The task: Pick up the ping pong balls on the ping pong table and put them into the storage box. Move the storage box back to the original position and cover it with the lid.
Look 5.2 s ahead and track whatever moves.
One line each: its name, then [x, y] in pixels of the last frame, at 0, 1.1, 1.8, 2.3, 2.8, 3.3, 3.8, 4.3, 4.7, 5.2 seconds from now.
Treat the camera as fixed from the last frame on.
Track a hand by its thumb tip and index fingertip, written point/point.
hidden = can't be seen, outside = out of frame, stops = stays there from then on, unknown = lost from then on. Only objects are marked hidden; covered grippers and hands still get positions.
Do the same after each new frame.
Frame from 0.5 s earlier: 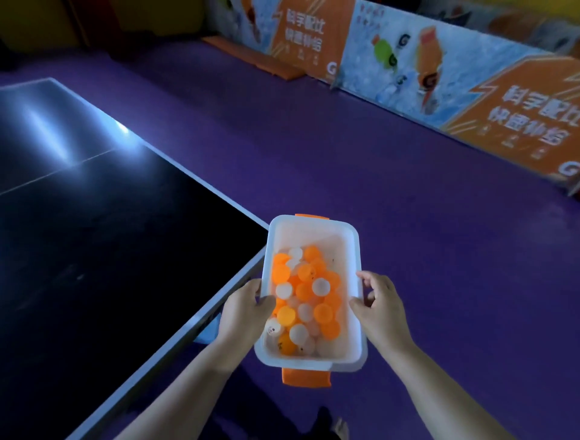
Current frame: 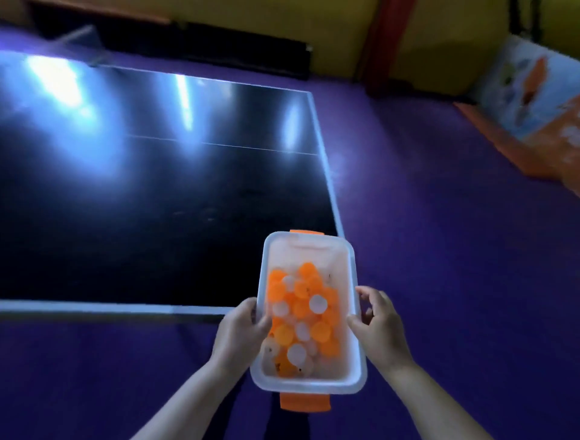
white storage box with orange latches, holding ping pong balls: [308, 312] outside [197, 417] [208, 393] [215, 387] [223, 393] [225, 402] stops
blue lid with orange handle: [249, 325] [249, 325] [249, 325] [249, 325] [249, 325] [251, 323] [223, 335] [216, 365] [219, 374] [220, 381]
left hand: [272, 313]/[271, 317] outside [188, 432]/[192, 434] [186, 391]/[186, 387] [191, 385]/[189, 382] [197, 381]/[195, 375] [182, 390]/[183, 390] [186, 400]/[175, 402] [210, 408]/[176, 406] [212, 416]/[183, 409]
right hand: [351, 313]/[353, 289] [152, 409]/[138, 402] [218, 388]/[217, 385] [224, 370]/[222, 367] [261, 333]/[261, 327] [265, 325]/[267, 326] [251, 345]/[248, 342] [248, 350]/[243, 346] [252, 352]/[245, 349] [242, 355]/[241, 352]

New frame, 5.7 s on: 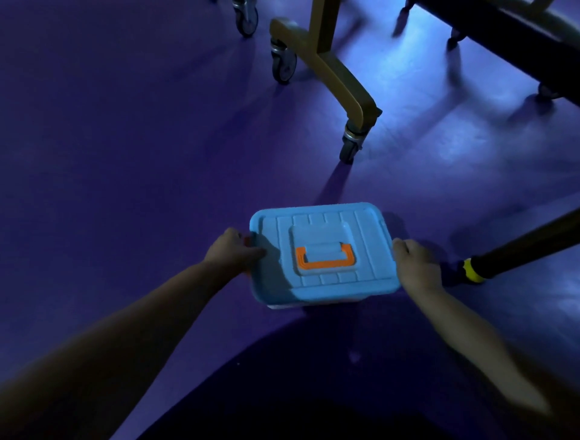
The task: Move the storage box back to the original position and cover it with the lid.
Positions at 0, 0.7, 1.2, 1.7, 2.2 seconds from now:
white storage box with orange latches, holding ping pong balls: [322, 286] [312, 263] [311, 261] [326, 269] [397, 215]
blue lid with orange handle: [323, 251] [312, 244] [312, 244] [327, 233] [401, 192]
left hand: [264, 253]/[252, 252] [250, 235]/[244, 224] [249, 233]/[244, 215] [271, 231]/[264, 244] [363, 217]/[343, 220]
right hand: [397, 241]/[395, 257] [369, 249]/[366, 255] [372, 247]/[373, 238] [382, 257]/[394, 256] [390, 233]/[391, 235]

